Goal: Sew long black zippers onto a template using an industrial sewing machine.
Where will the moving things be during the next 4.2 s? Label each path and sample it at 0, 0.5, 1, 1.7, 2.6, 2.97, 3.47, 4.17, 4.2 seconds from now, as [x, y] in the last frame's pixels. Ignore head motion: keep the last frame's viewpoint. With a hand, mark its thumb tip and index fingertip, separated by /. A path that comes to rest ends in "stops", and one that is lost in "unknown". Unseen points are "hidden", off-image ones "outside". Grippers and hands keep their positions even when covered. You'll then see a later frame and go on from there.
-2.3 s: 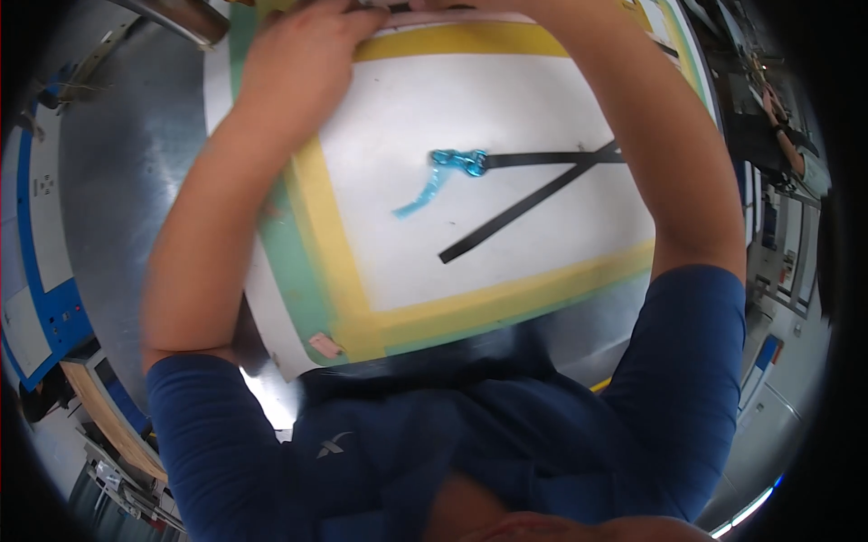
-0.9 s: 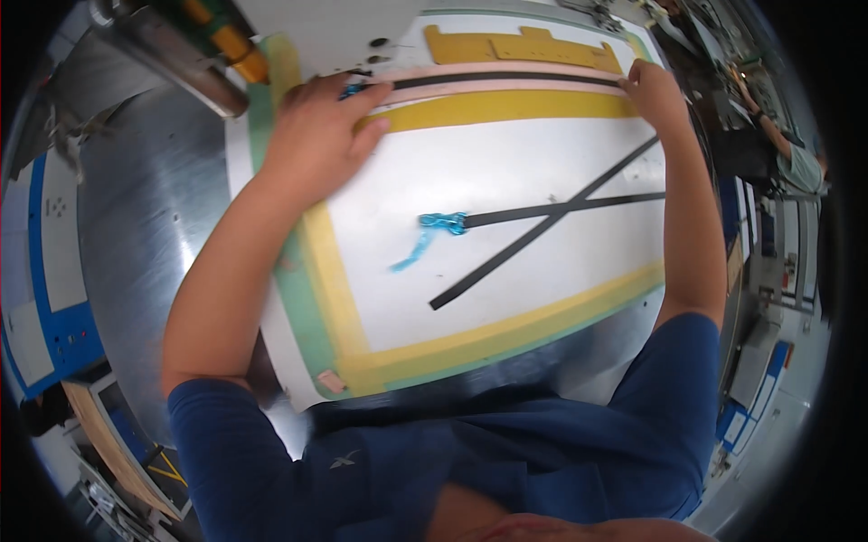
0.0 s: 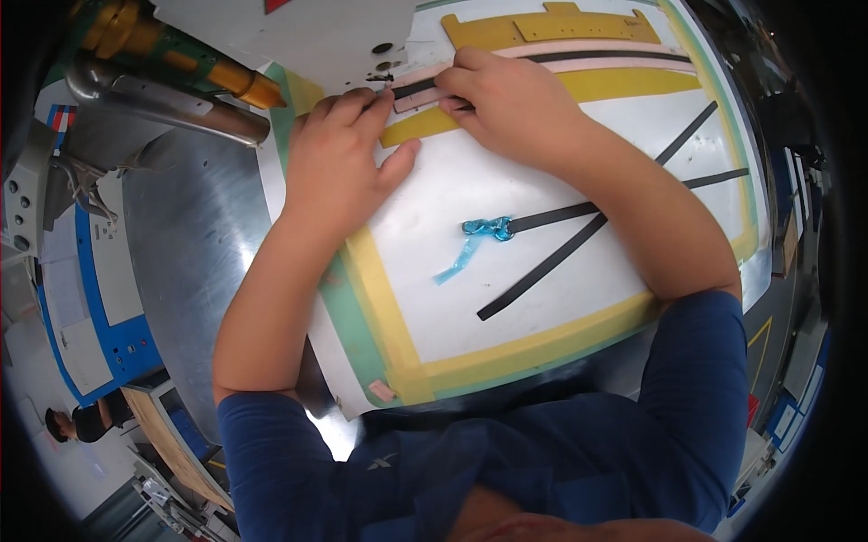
white template board with yellow and green taped edges: [522, 196] [522, 196] [522, 196] [522, 196] [544, 180] [549, 176] [551, 168] stops
black strip with blue clasp on pink backing: [542, 58] [542, 58] [539, 60] [540, 58] [542, 58] [560, 57] [545, 57] [538, 58] [537, 58]
black thread snips: [464, 106] [459, 107] [458, 110] [458, 108] [451, 108] [488, 105] [603, 82] [585, 82] [585, 82]
right hand: [455, 106]/[453, 93] [452, 106]/[446, 92] [457, 108]/[450, 98] [455, 110]/[450, 98] [445, 105]/[449, 92] [480, 104]/[461, 90] [595, 82]/[570, 64] [586, 82]/[560, 66] [586, 83]/[559, 66]

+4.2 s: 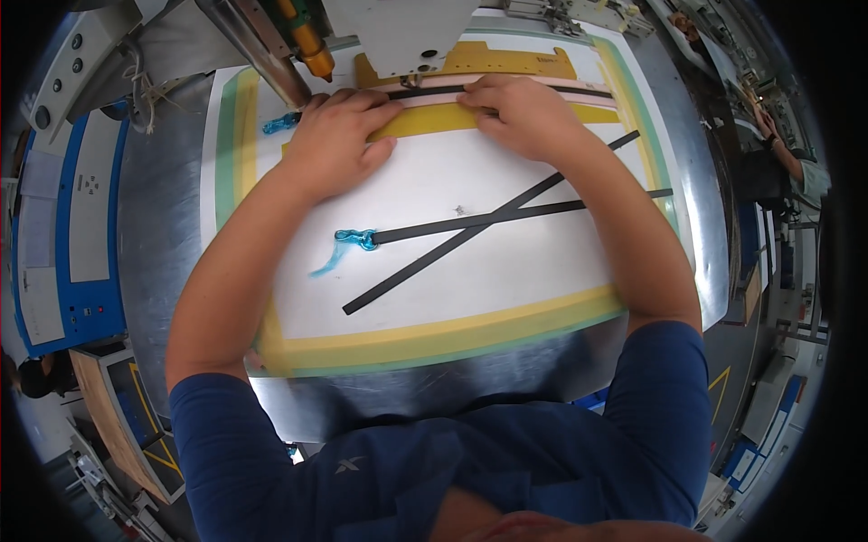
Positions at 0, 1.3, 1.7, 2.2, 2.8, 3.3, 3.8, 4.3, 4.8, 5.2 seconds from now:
white template board with yellow and green taped edges: [442, 190] [455, 185] [462, 183] [473, 182] [487, 180] [470, 181] [480, 178] [491, 178] stops
black strip with blue clasp on pink backing: [442, 91] [460, 90] [448, 90] [451, 91] [462, 89] [452, 90] [463, 87] [476, 87] [469, 87] [467, 85]
black thread snips: [490, 114] [533, 115] [593, 113] [591, 112] [599, 121] [603, 130] [600, 119] [605, 105] [602, 81] [613, 130]
left hand: [382, 140]/[392, 107] [465, 130]/[467, 102] [482, 128]/[485, 98] [514, 128]/[511, 99] [548, 126]/[541, 99] [564, 130]/[559, 99] [425, 143]/[408, 98] [334, 147]/[312, 112] [339, 146]/[312, 111] [357, 142]/[322, 106]
right hand: [488, 114]/[469, 99] [533, 115]/[516, 103] [589, 111]/[575, 104] [589, 113]/[574, 101] [595, 118]/[580, 108] [598, 123]/[582, 109] [603, 119]/[591, 107] [614, 117]/[604, 92] [607, 93]/[599, 74] [609, 138]/[598, 123]

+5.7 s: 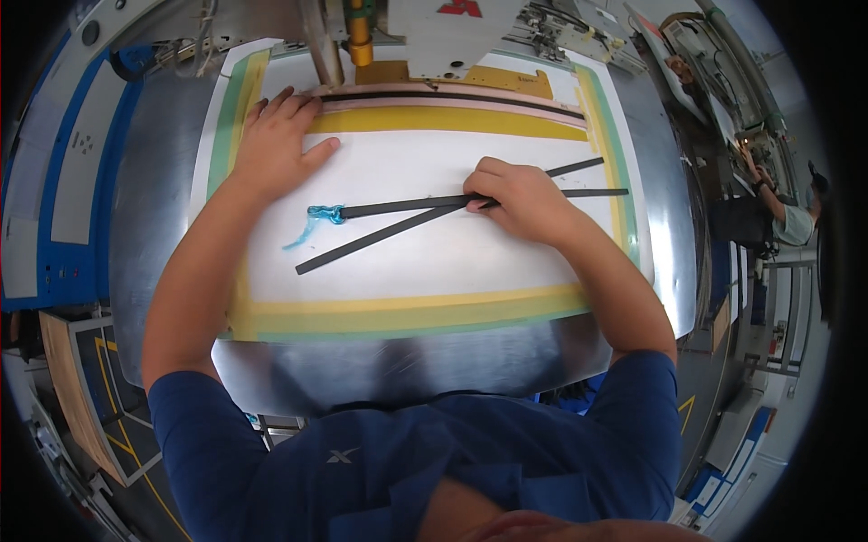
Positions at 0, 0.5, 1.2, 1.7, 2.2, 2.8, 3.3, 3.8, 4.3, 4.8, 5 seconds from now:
white template board with yellow and green taped edges: [434, 183] [499, 184] stops
black strip with blue clasp on pink backing: [445, 95] [524, 100] [533, 99] [531, 100] [529, 101] [512, 99] [506, 105] [518, 97] [524, 99] [530, 104] [535, 106]
black strip with blue clasp: [475, 199] [512, 201] stops
plain black strip: [454, 207] [510, 205] stops
black thread snips: [484, 205] [480, 159] [474, 109] [471, 110] [468, 116] [458, 125] [465, 126] [468, 121] outside [496, 236] [510, 239]
left hand: [327, 141]/[314, 97] [416, 154]/[415, 105] [406, 120]/[401, 90] [418, 133]/[419, 98] [409, 124]/[411, 92] [414, 122]/[413, 94] [420, 124]/[419, 95] [425, 124]/[419, 100] [424, 128]/[421, 104] [423, 124]/[418, 96] [422, 124]/[417, 94]
right hand: [473, 206]/[476, 195] [473, 110]/[479, 110] [469, 106]/[481, 99] [467, 106]/[479, 97] [468, 115]/[469, 100] [455, 119]/[448, 101] [457, 120]/[449, 100] [461, 116]/[455, 99] outside [502, 249]/[487, 224] [518, 255]/[502, 225]

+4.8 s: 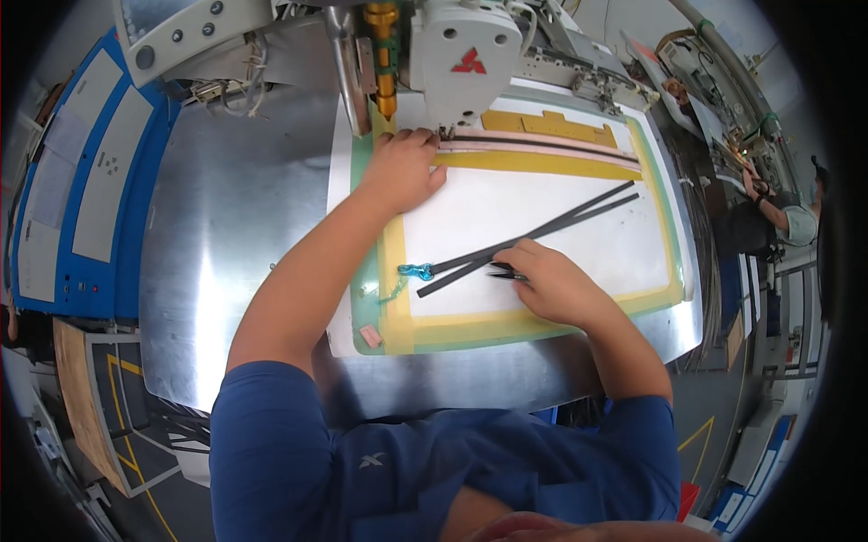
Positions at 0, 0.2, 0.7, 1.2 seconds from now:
left hand: [438, 169]/[433, 142] [437, 168]/[431, 140] [398, 204]/[394, 171] [294, 360]/[280, 307]

